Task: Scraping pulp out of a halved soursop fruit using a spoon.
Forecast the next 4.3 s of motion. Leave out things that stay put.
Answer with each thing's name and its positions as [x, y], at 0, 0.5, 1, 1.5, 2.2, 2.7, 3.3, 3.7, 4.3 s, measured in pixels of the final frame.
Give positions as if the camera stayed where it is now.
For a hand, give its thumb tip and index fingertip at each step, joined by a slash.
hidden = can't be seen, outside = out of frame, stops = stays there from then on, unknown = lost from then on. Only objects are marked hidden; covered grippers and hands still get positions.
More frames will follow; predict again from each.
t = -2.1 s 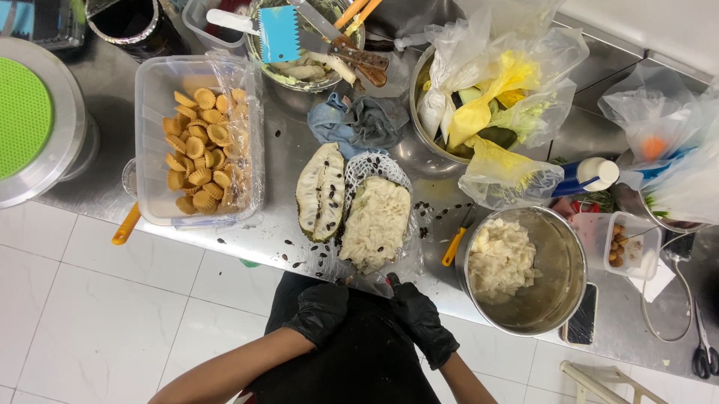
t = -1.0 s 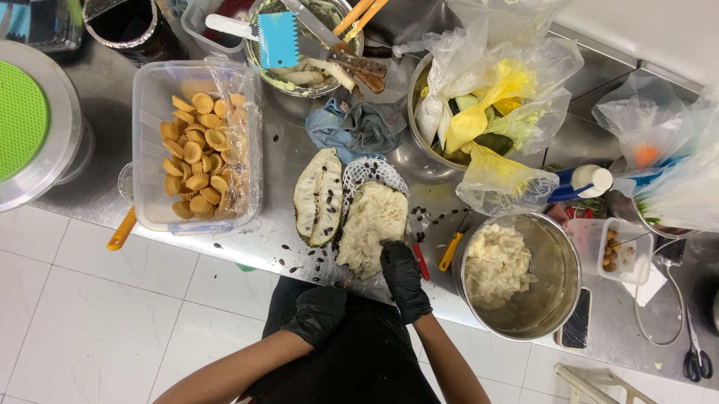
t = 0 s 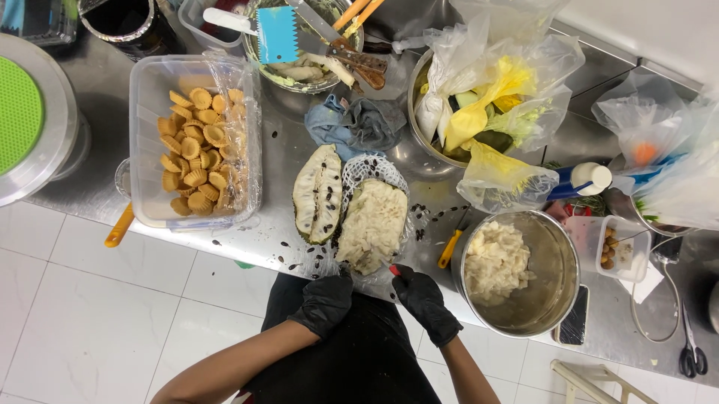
red-handled utensil: [392, 268] [388, 269] [389, 265] [408, 251] [421, 254] [389, 285] [391, 270] hidden hidden
wooden-handled metal utensil: [347, 269] [348, 268] [346, 268] [346, 269] [341, 282] stops
left hand: [347, 289]/[344, 288] [346, 286]/[343, 288] [347, 286]/[343, 286] [345, 288]/[342, 286] [331, 307]/[327, 307] stops
right hand: [396, 279]/[395, 266] [389, 286]/[394, 262] [391, 278]/[394, 262] [400, 257]/[404, 251] [408, 258]/[419, 250] [391, 296]/[387, 275] [397, 292]/[388, 262] [395, 295]/[390, 261] [386, 296]/[382, 262]

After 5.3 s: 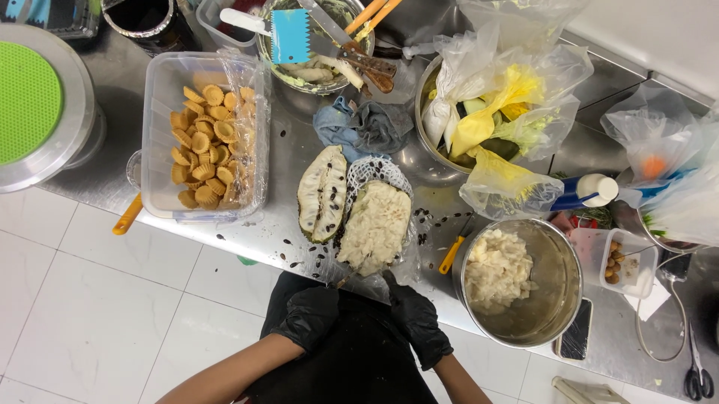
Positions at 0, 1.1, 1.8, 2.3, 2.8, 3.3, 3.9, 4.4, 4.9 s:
wooden-handled metal utensil: [343, 282] [350, 282] [350, 287] [352, 283] [349, 285] [349, 286] [349, 286] [361, 253] [361, 229]
left hand: [336, 310]/[332, 310] [342, 311]/[337, 308] [342, 311]/[338, 312] [341, 307]/[336, 309] [342, 312]/[336, 312] [341, 311]/[336, 309] [343, 313]/[336, 311] [332, 284]/[334, 273] [340, 259]/[341, 244]
right hand: [397, 302]/[390, 268] [400, 305]/[395, 272] [395, 308]/[390, 277] [396, 297]/[391, 267] [403, 294]/[395, 262] [397, 295]/[391, 267] [407, 278]/[406, 254] [410, 248]/[421, 225] [410, 208]/[410, 200]

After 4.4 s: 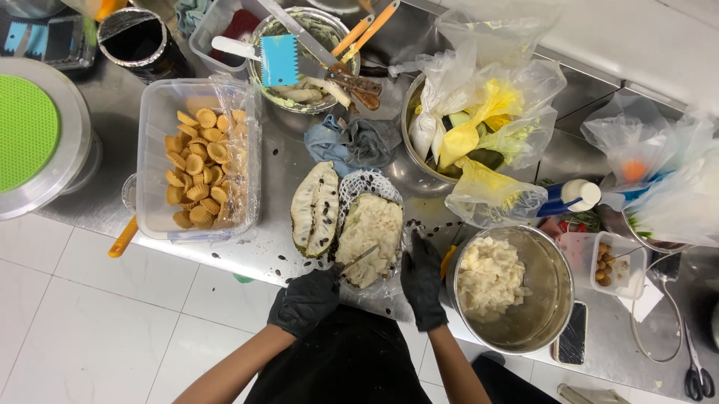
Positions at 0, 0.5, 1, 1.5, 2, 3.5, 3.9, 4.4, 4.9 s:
wooden-handled metal utensil: [356, 259] [357, 235] [376, 207] [381, 206] [382, 211] [359, 219] [358, 219] [360, 220] [385, 223]
left hand: [329, 290]/[331, 280] [336, 266]/[337, 251] [380, 233]/[382, 235] [384, 237]/[383, 239] [381, 239]/[381, 241] [361, 249]/[359, 244] [361, 249]/[359, 246] [361, 249]/[359, 248] [383, 252]/[385, 247]
right hand: [405, 252]/[414, 229] [404, 214]/[403, 205] [392, 243]/[391, 228] [398, 245]/[396, 229] [404, 250]/[397, 239] [362, 271]/[361, 259] [385, 262]/[380, 254] [411, 267]/[409, 250] [413, 275]/[416, 254]

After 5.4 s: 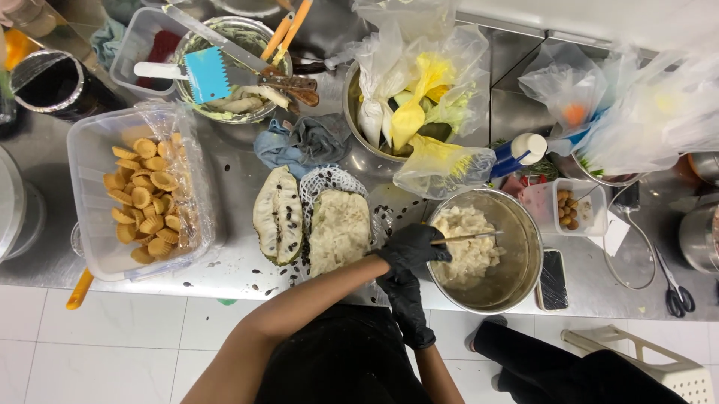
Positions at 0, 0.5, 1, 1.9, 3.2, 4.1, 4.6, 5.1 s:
wooden-handled metal utensil: [465, 237] [467, 221] [463, 223] [306, 194] stops
left hand: [450, 261]/[441, 247] [443, 250]/[441, 231] [448, 243]/[431, 235] [322, 283]/[320, 278] [330, 278]/[333, 279] [330, 279]/[335, 281] [327, 278]/[331, 279] [334, 283]/[334, 286]
right hand: [386, 282]/[385, 267] [366, 278]/[369, 259] [361, 276]/[361, 259] [336, 279]/[330, 263] [346, 264]/[344, 261] [336, 278]/[335, 272] [350, 256]/[345, 256] [387, 261]/[388, 241]

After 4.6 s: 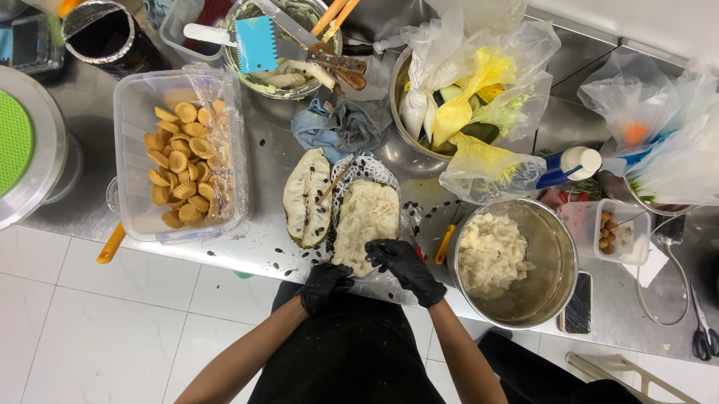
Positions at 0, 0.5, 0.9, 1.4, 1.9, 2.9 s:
left hand: [344, 268]/[348, 270] [352, 274]/[351, 277] [355, 285]/[358, 283] [353, 269]/[361, 267] stops
right hand: [374, 250]/[368, 249] [409, 260]/[413, 240] [399, 261]/[400, 247] [370, 268]/[365, 256] [384, 260]/[380, 247] [373, 269]/[368, 257]

